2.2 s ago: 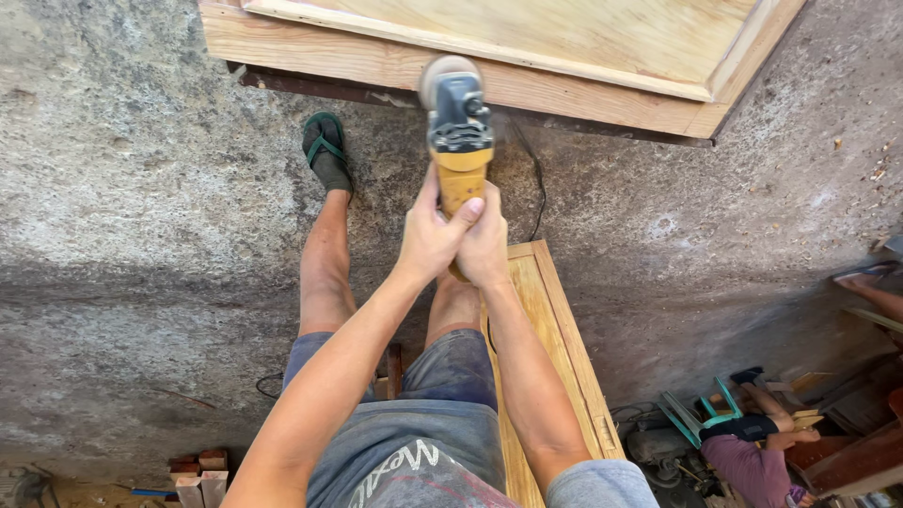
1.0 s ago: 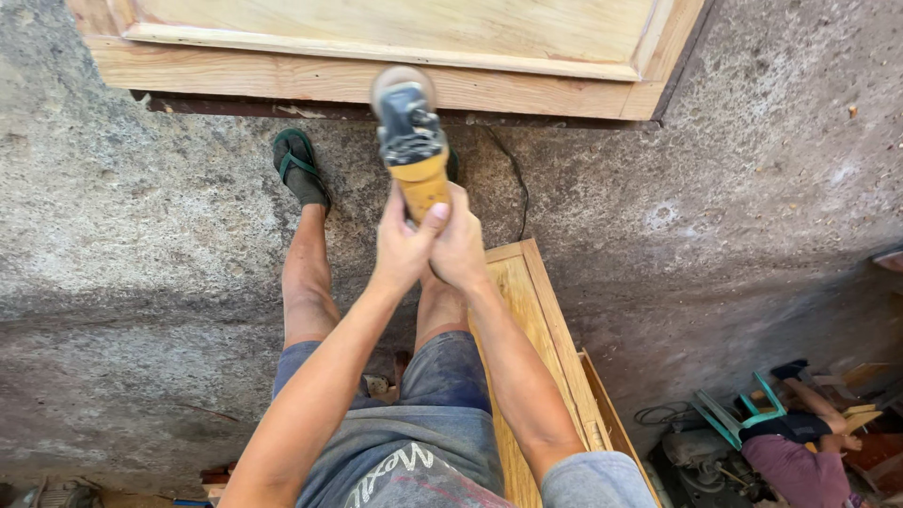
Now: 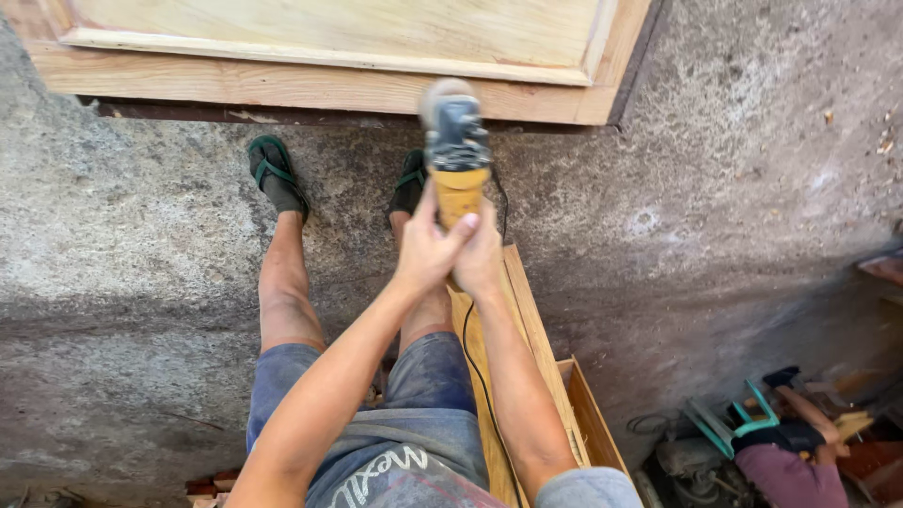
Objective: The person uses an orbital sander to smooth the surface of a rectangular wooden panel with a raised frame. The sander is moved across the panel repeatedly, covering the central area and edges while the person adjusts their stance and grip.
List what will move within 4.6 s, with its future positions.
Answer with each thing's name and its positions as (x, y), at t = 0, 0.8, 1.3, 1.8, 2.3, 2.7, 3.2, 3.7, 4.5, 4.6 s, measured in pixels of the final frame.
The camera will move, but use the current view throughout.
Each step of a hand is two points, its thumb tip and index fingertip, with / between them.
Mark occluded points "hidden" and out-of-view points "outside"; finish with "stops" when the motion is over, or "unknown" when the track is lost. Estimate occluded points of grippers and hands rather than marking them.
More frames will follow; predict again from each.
yellow and black power sander: (459, 178) (289, 169) (170, 153) (151, 165) (252, 171) (251, 166) (371, 171) (355, 170) (446, 170) (417, 169)
left hand: (476, 217)/(449, 170) (295, 212)/(269, 165) (170, 189)/(169, 156) (139, 197)/(156, 165) (237, 205)/(234, 165) (251, 199)/(248, 163) (375, 203)/(352, 161) (368, 200)/(348, 162) (456, 206)/(430, 164) (437, 201)/(412, 165)
right hand: (439, 224)/(469, 198) (288, 219)/(308, 192) (174, 206)/(202, 176) (165, 217)/(197, 183) (249, 211)/(274, 194) (247, 214)/(282, 185) (352, 215)/(381, 195) (350, 213)/(374, 188) (421, 212)/(447, 192) (407, 210)/(430, 184)

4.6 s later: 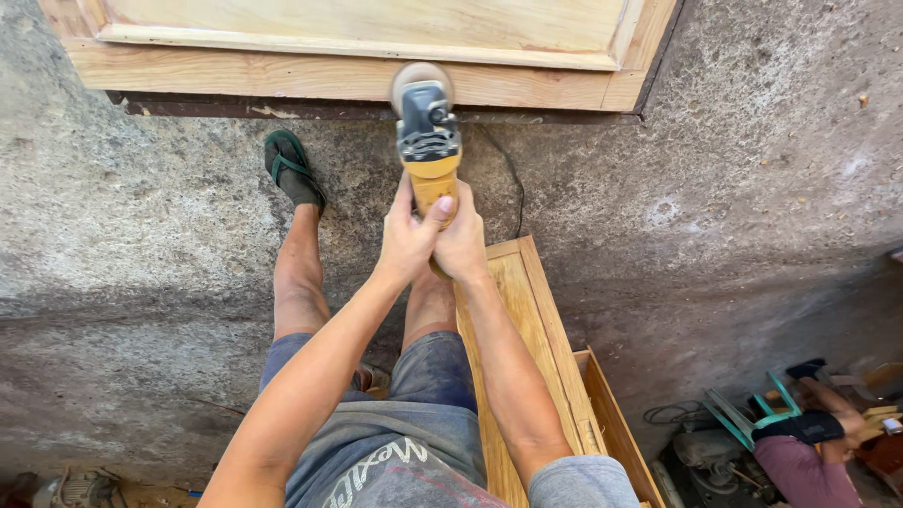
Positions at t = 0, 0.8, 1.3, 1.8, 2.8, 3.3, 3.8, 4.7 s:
yellow and black power sander: (432, 165) (368, 162) (227, 159) (255, 178) (394, 178) (389, 171) (481, 183) (541, 190)
left hand: (452, 198)/(426, 161) (377, 195)/(349, 154) (230, 191)/(220, 155) (250, 211)/(239, 170) (400, 213)/(380, 170) (408, 201)/(394, 169) (492, 217)/(462, 173) (551, 224)/(522, 177)
right hand: (422, 206)/(445, 180) (358, 208)/(385, 180) (224, 206)/(254, 177) (255, 215)/(278, 196) (375, 216)/(402, 197) (384, 216)/(407, 184) (461, 214)/(481, 199) (509, 220)/(531, 206)

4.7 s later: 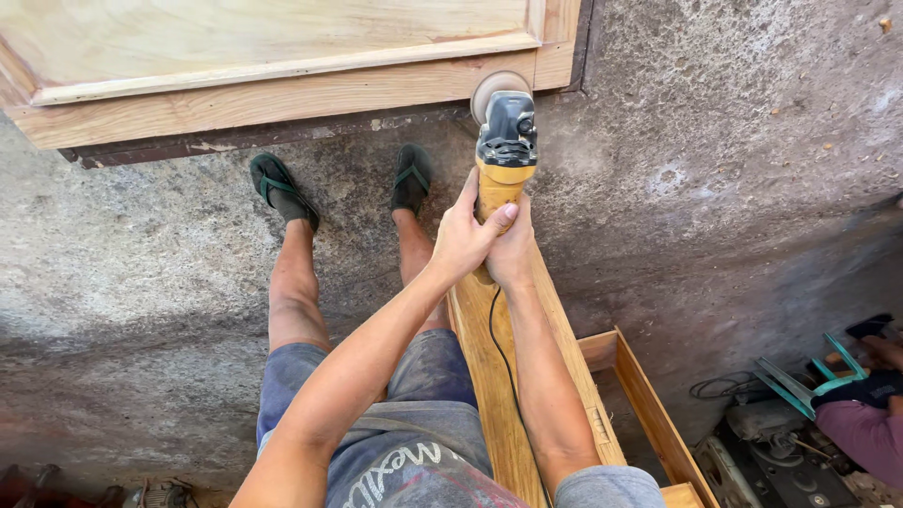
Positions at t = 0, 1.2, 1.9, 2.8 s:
yellow and black power sander: (505, 172) (433, 174) (348, 190) (422, 177)
left hand: (515, 208)/(483, 161) (457, 206)/(437, 172) (373, 218)/(358, 186) (445, 209)/(427, 176)
right hand: (477, 210)/(501, 190) (426, 220)/(451, 186) (358, 231)/(379, 193) (420, 222)/(444, 192)

